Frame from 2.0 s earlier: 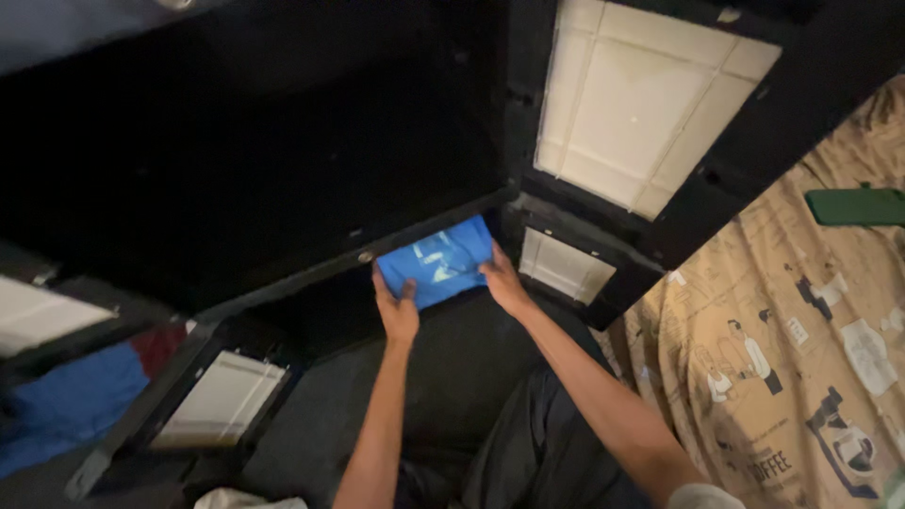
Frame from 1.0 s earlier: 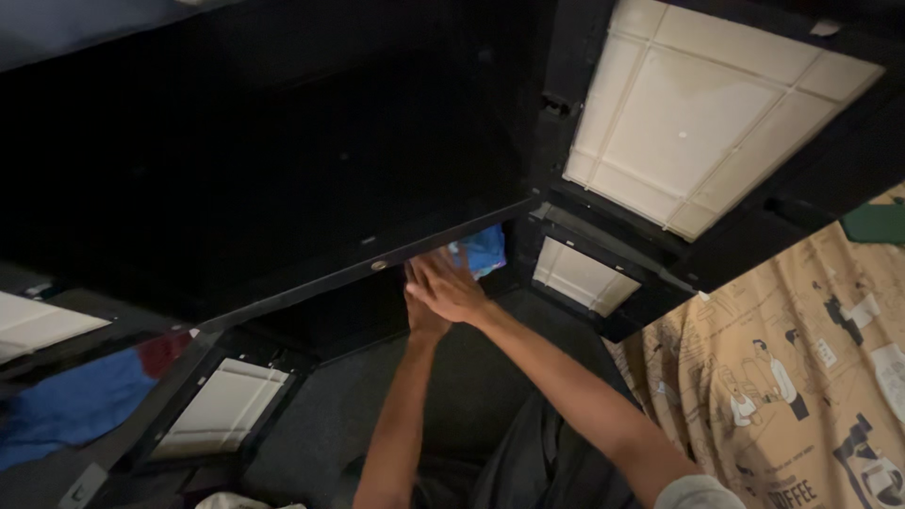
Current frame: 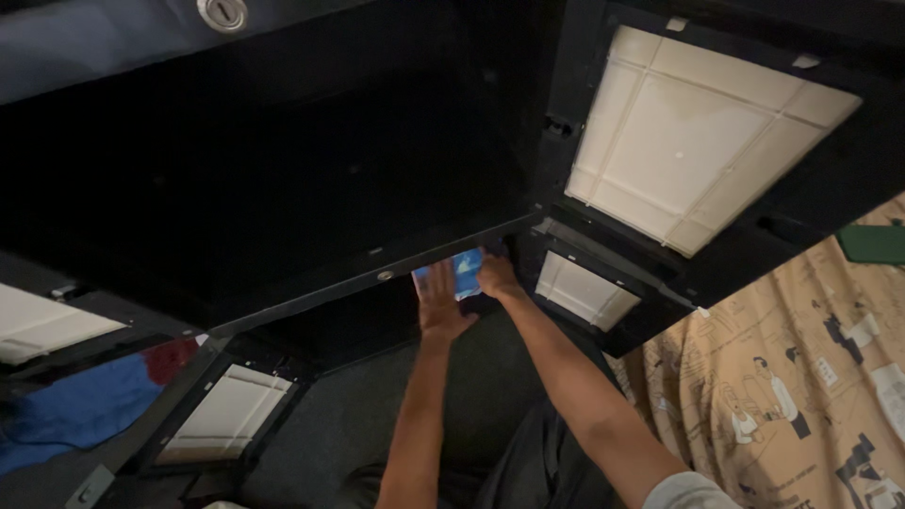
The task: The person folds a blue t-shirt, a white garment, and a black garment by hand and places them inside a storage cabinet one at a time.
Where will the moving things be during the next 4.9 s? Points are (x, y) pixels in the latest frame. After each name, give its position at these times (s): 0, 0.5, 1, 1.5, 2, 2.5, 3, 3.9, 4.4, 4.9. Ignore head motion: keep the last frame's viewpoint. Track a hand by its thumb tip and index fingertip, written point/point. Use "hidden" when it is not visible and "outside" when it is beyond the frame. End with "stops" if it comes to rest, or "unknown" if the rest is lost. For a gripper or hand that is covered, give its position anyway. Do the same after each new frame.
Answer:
blue printed t-shirt: (464, 273) (455, 293) stops
white garment with dark trim: hidden hidden hidden outside outside outside outside outside (411, 489) (448, 455)
left hand: (475, 318)/(448, 258) (457, 365)/(408, 326) (440, 395)/(392, 365) (356, 473)/(305, 445) outside outside outside outside outside/(340, 490) (390, 457)/(379, 444)
right hand: (477, 266)/(478, 241) (472, 288)/(484, 257) (477, 332)/(494, 288) (390, 388)/(399, 359) outside outside outside outside (440, 468)/(401, 469) (495, 412)/(447, 406)

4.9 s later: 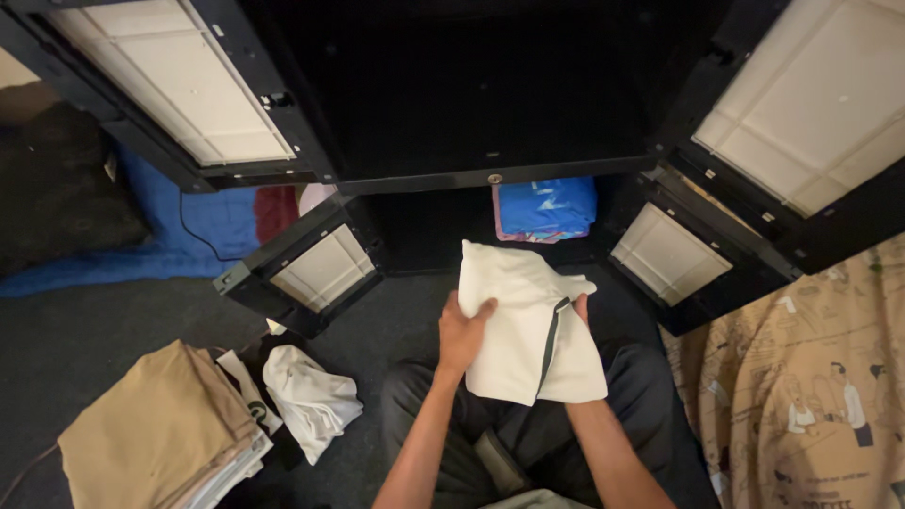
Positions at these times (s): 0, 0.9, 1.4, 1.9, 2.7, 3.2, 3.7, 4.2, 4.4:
white garment with dark trim: (529, 325) (551, 322) (554, 295) (544, 308) (548, 296) (549, 300) (561, 289) (539, 296) (535, 291)
left hand: (492, 302)/(480, 294) (580, 278)/(543, 235) (576, 315)/(560, 270) (556, 236)/(523, 207) (579, 314)/(541, 258) (547, 288)/(513, 244) (494, 322)/(475, 303) (516, 296)/(500, 275) (514, 297)/(500, 275)
right hand: (583, 295)/(537, 285) (598, 292)/(559, 281) (598, 275)/(566, 261) (570, 305)/(547, 295) (569, 291)/(549, 284) (567, 289)/(558, 285) (599, 273)/(575, 258) (566, 280)/(555, 272) (562, 271)/(561, 258)

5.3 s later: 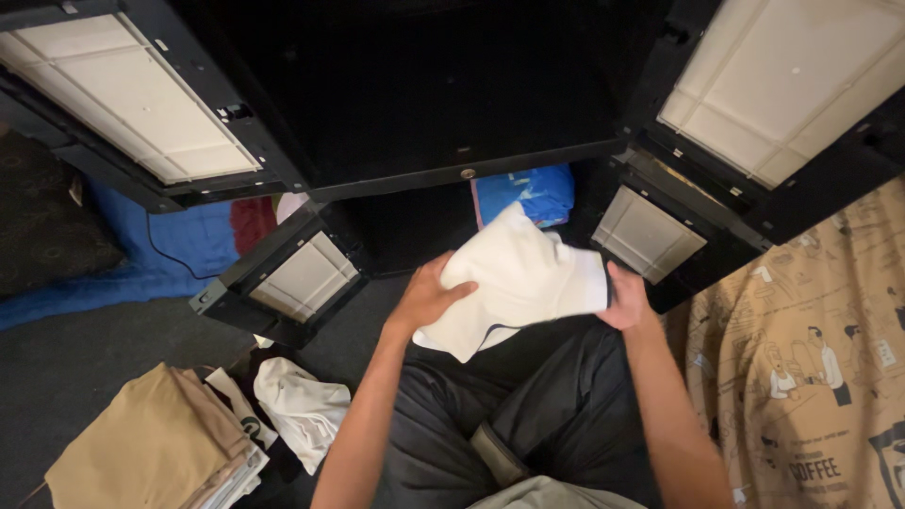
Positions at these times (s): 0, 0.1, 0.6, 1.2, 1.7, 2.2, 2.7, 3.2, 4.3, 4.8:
white garment with dark trim: (512, 280) (511, 283) (501, 284) (505, 310) (499, 296) (514, 306) (506, 313) (488, 272) (507, 301) (524, 288)
left hand: (477, 286)/(468, 261) (475, 288)/(467, 261) (471, 289)/(466, 253) (489, 287)/(501, 269) (488, 281)/(501, 258) (482, 304)/(478, 277) (494, 263)/(472, 237) (485, 222)/(467, 207) (523, 263)/(506, 242) (494, 292)/(484, 269)
right hand: (610, 259)/(579, 258) (609, 275)/(571, 268) (558, 295)/(547, 280) (524, 309)/(527, 291) (511, 305)/(509, 272) (519, 305)/(514, 291) (520, 311)/(519, 297) (532, 312)/(530, 297) (509, 291)/(508, 273) (530, 283)/(530, 258)

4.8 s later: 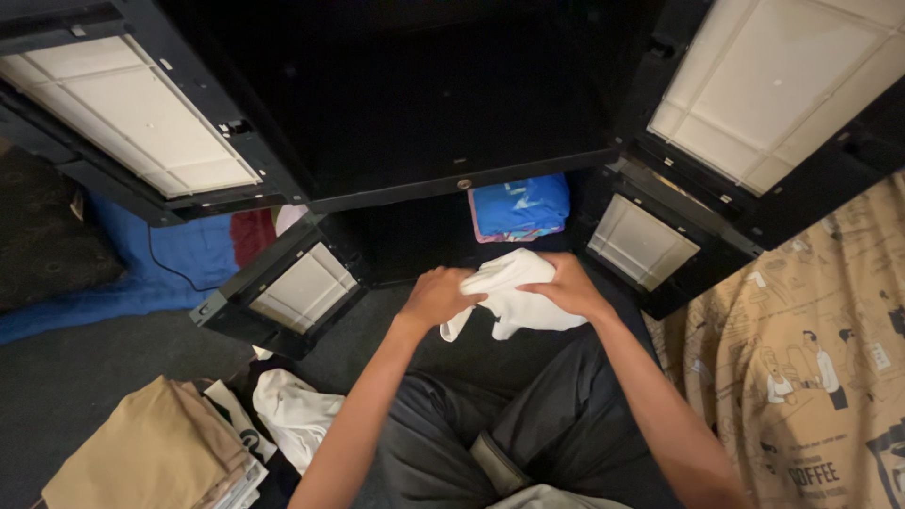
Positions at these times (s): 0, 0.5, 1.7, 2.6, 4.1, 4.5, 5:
white garment with dark trim: (515, 293) (514, 302) (492, 270) (491, 281) (506, 223) (507, 206) (505, 205)
left hand: (485, 298)/(474, 275) (476, 255)/(477, 253) (466, 224)/(466, 216) (462, 232)/(464, 227) (480, 171)/(468, 164) (497, 152)/(483, 145) (491, 182)/(467, 174)
right hand: (521, 288)/(520, 263) (530, 274)/(521, 259) (522, 328)/(516, 309) (510, 312)/(511, 287) (529, 205)/(540, 185) (536, 172)/(541, 155) (522, 164)/(528, 155)

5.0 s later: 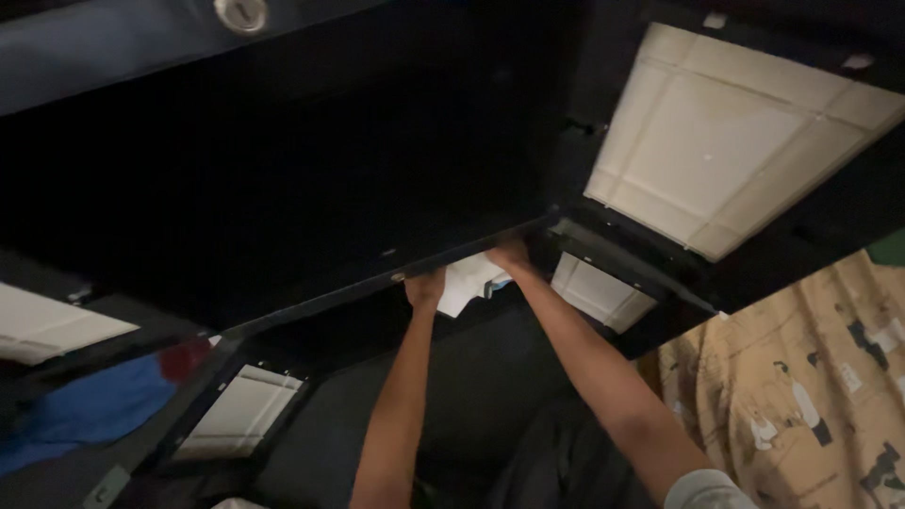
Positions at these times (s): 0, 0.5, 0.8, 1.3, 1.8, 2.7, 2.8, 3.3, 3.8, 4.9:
left hand: (451, 259)/(427, 252) (465, 253)/(440, 242) (452, 247)/(441, 239) (448, 262)/(436, 257) (486, 286)/(463, 243) (487, 303)/(466, 249) (481, 306)/(465, 248) (466, 359)/(440, 306) (450, 394)/(414, 365) outside
right hand: (479, 238)/(484, 228) (480, 239)/(494, 221) (486, 233)/(497, 213) (489, 232)/(494, 230) (478, 251)/(474, 224) (487, 292)/(497, 243) (494, 307)/(493, 250) (493, 318)/(492, 257) (492, 320)/(498, 266) outside

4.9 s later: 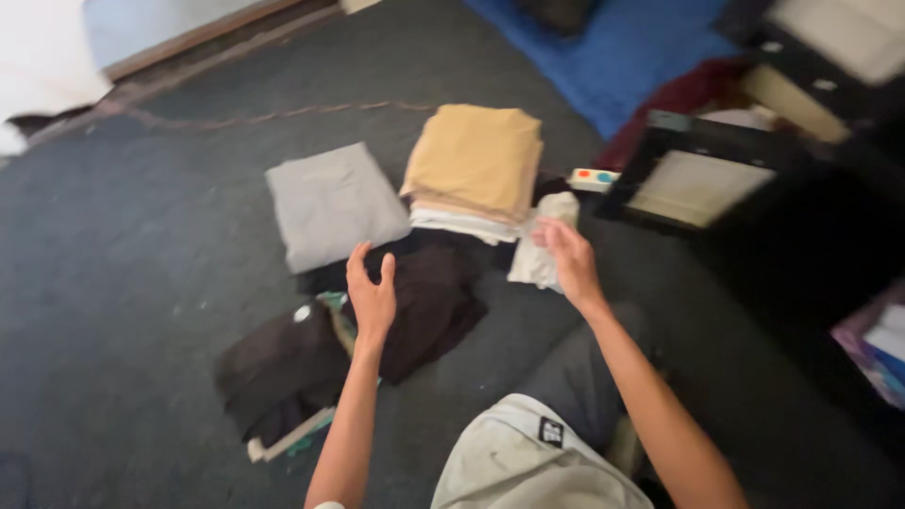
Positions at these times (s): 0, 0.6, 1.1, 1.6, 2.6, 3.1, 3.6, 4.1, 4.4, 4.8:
black garment with white trim: (430, 300) (430, 300) (436, 298) (443, 288) (479, 297) (615, 251) (872, 291) outside outside (867, 347)
left hand: (389, 259)/(366, 244) (424, 289)/(393, 262) (450, 275)/(423, 255) (447, 284)/(430, 254) (483, 296)/(475, 272) (579, 254)/(589, 223) (826, 290)/(842, 261) (854, 377)/(902, 305) (869, 372)/outside (831, 319)/(868, 299)
right hand: (550, 230)/(539, 223) (478, 302)/(484, 286) (488, 300)/(492, 287) (484, 304)/(495, 275) (493, 318)/(506, 308) (614, 283)/(627, 263) (847, 320)/(874, 304) (870, 375)/(891, 358) (883, 385)/outside (837, 384)/(866, 374)

